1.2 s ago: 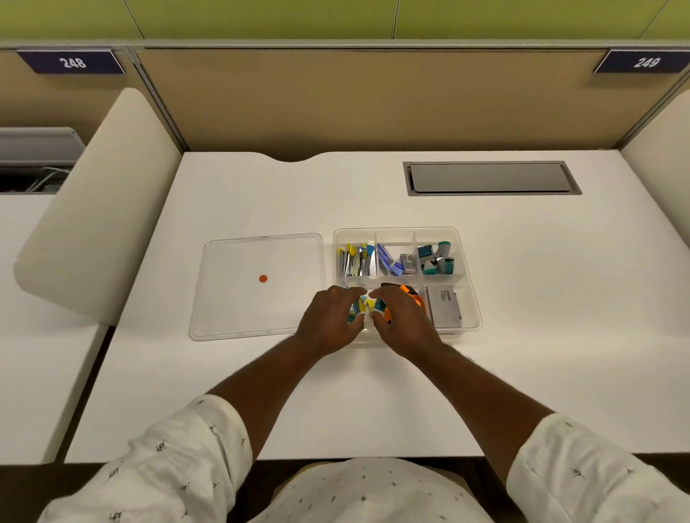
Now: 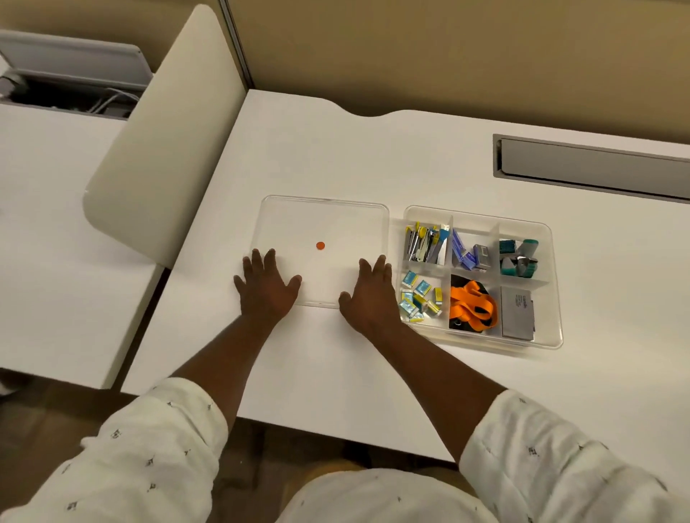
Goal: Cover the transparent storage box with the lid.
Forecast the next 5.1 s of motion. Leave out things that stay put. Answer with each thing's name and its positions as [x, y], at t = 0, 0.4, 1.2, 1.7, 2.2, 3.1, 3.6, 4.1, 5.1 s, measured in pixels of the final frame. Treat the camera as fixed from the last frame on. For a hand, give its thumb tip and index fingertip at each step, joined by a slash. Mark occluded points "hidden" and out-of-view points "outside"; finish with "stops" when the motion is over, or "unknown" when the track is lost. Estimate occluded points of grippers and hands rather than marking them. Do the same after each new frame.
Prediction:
transparent lid with red dot: [320, 250] [316, 252] [338, 248] [469, 264] [483, 271] stops
left hand: [295, 279]/[266, 254] [278, 270]/[243, 256] [261, 260]/[252, 252] [383, 269]/[382, 255] [402, 274]/[397, 262] [401, 278]/[396, 262] [425, 254]/[400, 225] [445, 235]/[417, 205] [459, 289]/[431, 242]
right hand: [346, 294]/[368, 260] [354, 283]/[376, 258] [411, 292]/[422, 253] [556, 298]/[564, 276] [566, 309]/[571, 288] [550, 308]/[563, 286] [538, 296]/[561, 276] [525, 297]/[549, 273] [523, 256]/[546, 231]

